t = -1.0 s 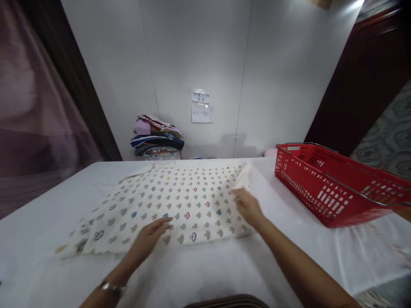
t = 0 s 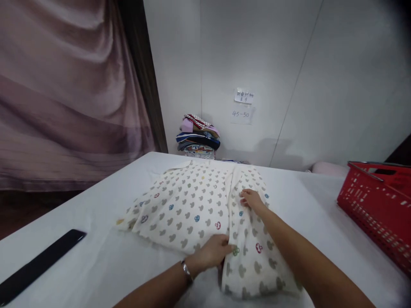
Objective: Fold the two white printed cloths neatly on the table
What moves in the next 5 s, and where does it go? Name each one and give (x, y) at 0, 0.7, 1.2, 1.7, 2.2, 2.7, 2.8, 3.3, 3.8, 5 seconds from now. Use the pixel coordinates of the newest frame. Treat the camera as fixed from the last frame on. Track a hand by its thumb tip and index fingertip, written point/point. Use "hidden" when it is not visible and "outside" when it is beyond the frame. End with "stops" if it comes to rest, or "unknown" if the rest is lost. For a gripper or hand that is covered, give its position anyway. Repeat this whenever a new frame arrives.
white mushroom-print cloths: (202, 210) (191, 198) (202, 205) (206, 207) (207, 205) (208, 204) (207, 204) (212, 203) (218, 206) (230, 227)
right hand: (241, 194)/(241, 193) (240, 171)/(243, 172) (273, 195)/(273, 194) (281, 221)/(277, 219) (275, 225)/(267, 217) (281, 222)/(276, 226) (284, 223)/(276, 223) (300, 221)/(289, 212) (298, 210)/(292, 208) (278, 212)/(276, 213)

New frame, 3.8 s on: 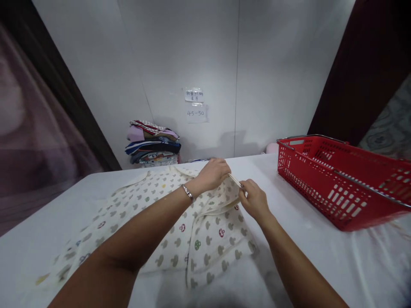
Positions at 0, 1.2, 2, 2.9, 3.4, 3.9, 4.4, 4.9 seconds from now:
white mushroom-print cloths: (170, 212) (180, 229) (182, 229) (179, 229) (190, 235) (197, 243) stops
left hand: (229, 174)/(230, 177) (221, 153)/(216, 155) (211, 153)/(211, 154) (201, 160)/(200, 161) (231, 186)/(231, 186) (241, 206)/(242, 208) (244, 212)/(243, 210) (245, 209)/(242, 208)
right hand: (242, 191)/(238, 190) (223, 199)/(224, 199) (227, 203)/(230, 210) (246, 189)/(247, 192) (291, 236)/(290, 238) (253, 222)/(245, 204) (250, 209)/(253, 220) (251, 206)/(250, 204)

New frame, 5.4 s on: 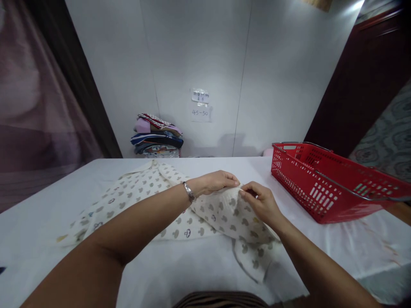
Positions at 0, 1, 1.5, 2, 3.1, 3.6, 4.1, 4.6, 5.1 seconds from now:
white mushroom-print cloths: (199, 212) (190, 214) (199, 205) (189, 198) (188, 190) (175, 202) (176, 204) (174, 203) (173, 202)
left hand: (240, 185)/(239, 188) (244, 186)/(242, 191) (224, 181)/(225, 181) (261, 286)/(260, 255) (114, 186)/(118, 186) (180, 261)/(177, 253) (203, 252)/(201, 258) (199, 265)/(199, 269) (184, 275)/(204, 257)
right hand: (242, 192)/(242, 195) (245, 188)/(248, 195) (264, 147)/(265, 152) (267, 133)/(269, 137) (272, 143)/(272, 145) unknown

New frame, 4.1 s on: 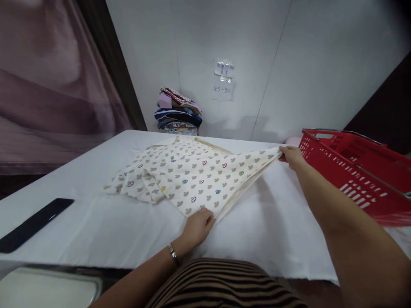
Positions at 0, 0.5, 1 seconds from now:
left hand: (213, 220)/(210, 224) (208, 229)/(208, 232) (195, 234)/(213, 224)
right hand: (278, 148)/(281, 151) (280, 159)/(280, 161) (280, 158)/(278, 155)

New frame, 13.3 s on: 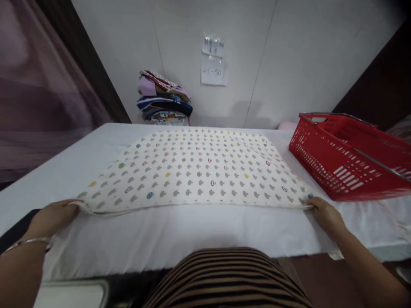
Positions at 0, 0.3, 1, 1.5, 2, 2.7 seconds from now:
right hand: (314, 207)/(305, 205) (314, 215)/(306, 203) (234, 202)/(231, 201) (236, 192)/(233, 194) (235, 190)/(230, 190) (231, 204)/(227, 199)

